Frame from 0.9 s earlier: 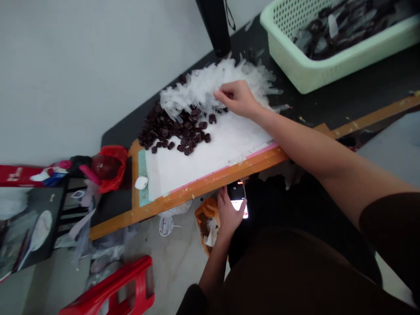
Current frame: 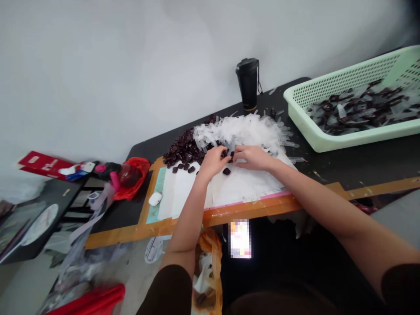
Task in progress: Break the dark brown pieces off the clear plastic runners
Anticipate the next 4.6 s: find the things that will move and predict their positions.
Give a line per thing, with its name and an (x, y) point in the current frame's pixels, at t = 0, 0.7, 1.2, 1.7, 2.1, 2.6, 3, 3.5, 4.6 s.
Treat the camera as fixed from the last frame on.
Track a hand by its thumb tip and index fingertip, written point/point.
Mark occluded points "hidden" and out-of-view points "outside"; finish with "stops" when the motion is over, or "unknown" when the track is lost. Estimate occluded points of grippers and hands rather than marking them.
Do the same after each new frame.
dark brown piece with clear strip: (225, 154) (230, 141) stops
left hand: (230, 158)/(229, 151) (229, 141)/(228, 137) (232, 142)/(230, 145) (233, 143)/(230, 146) (234, 143)/(233, 141) (236, 144)/(235, 136) (235, 143)/(229, 141) stops
right hand: (237, 165)/(234, 165) (240, 138)/(241, 142) (249, 125)/(240, 138) (244, 132)/(248, 146) (242, 135)/(244, 146) (238, 139)/(241, 141) (238, 144)/(238, 145) (239, 147)/(237, 148) (238, 145)/(241, 148)

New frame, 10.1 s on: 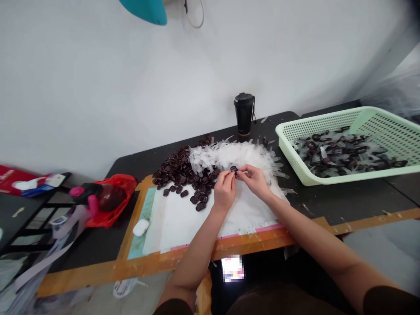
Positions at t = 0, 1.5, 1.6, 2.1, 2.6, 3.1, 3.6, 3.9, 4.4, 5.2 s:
left hand: (234, 178)/(237, 172) (233, 178)/(235, 179) (233, 178)/(234, 179) (231, 180)/(233, 178) (229, 178)/(232, 178) (232, 177)/(234, 176) (231, 178)/(235, 175) (231, 179)/(234, 176) (231, 179)/(233, 179) (228, 178)/(229, 179)
right hand: (237, 172)/(237, 172) (236, 177)/(234, 176) (236, 177)/(233, 176) (237, 179)/(231, 170) (237, 180)/(232, 172) (237, 179)/(233, 171) (237, 178)/(232, 170) (237, 180)/(231, 172) (238, 181)/(230, 174) (234, 181)/(230, 174)

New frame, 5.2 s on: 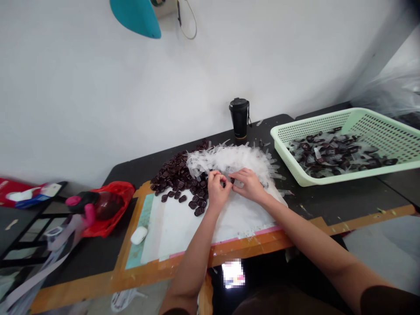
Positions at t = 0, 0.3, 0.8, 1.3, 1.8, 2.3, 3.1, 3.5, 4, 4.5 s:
left hand: (226, 182)/(227, 183) (229, 179)/(227, 177) (230, 177)/(228, 174) (231, 177)/(233, 177) (230, 176)/(229, 177) (233, 178)/(232, 178) (197, 169)/(199, 171) (229, 175)/(230, 185) (226, 183)/(225, 184) (227, 180)/(225, 182)
right hand: (232, 185)/(228, 178) (232, 183)/(230, 181) (233, 179)/(232, 177) (237, 173)/(233, 173) (234, 177)/(238, 180) (234, 176)/(236, 179) (237, 178)/(240, 179) (234, 184)/(238, 185) (248, 166)/(244, 158) (243, 185)/(235, 183)

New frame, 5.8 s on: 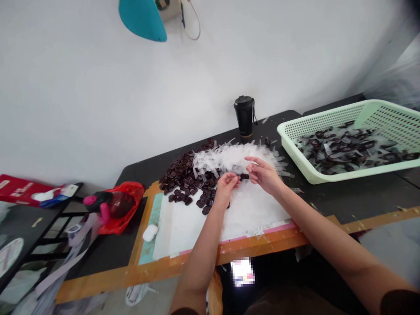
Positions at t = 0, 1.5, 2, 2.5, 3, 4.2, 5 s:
right hand: (250, 169)/(247, 160) (241, 178)/(237, 177) (242, 179)/(239, 180) (243, 177)/(241, 178) (242, 177)/(240, 175) (242, 174)/(244, 175) (243, 175)/(245, 174)

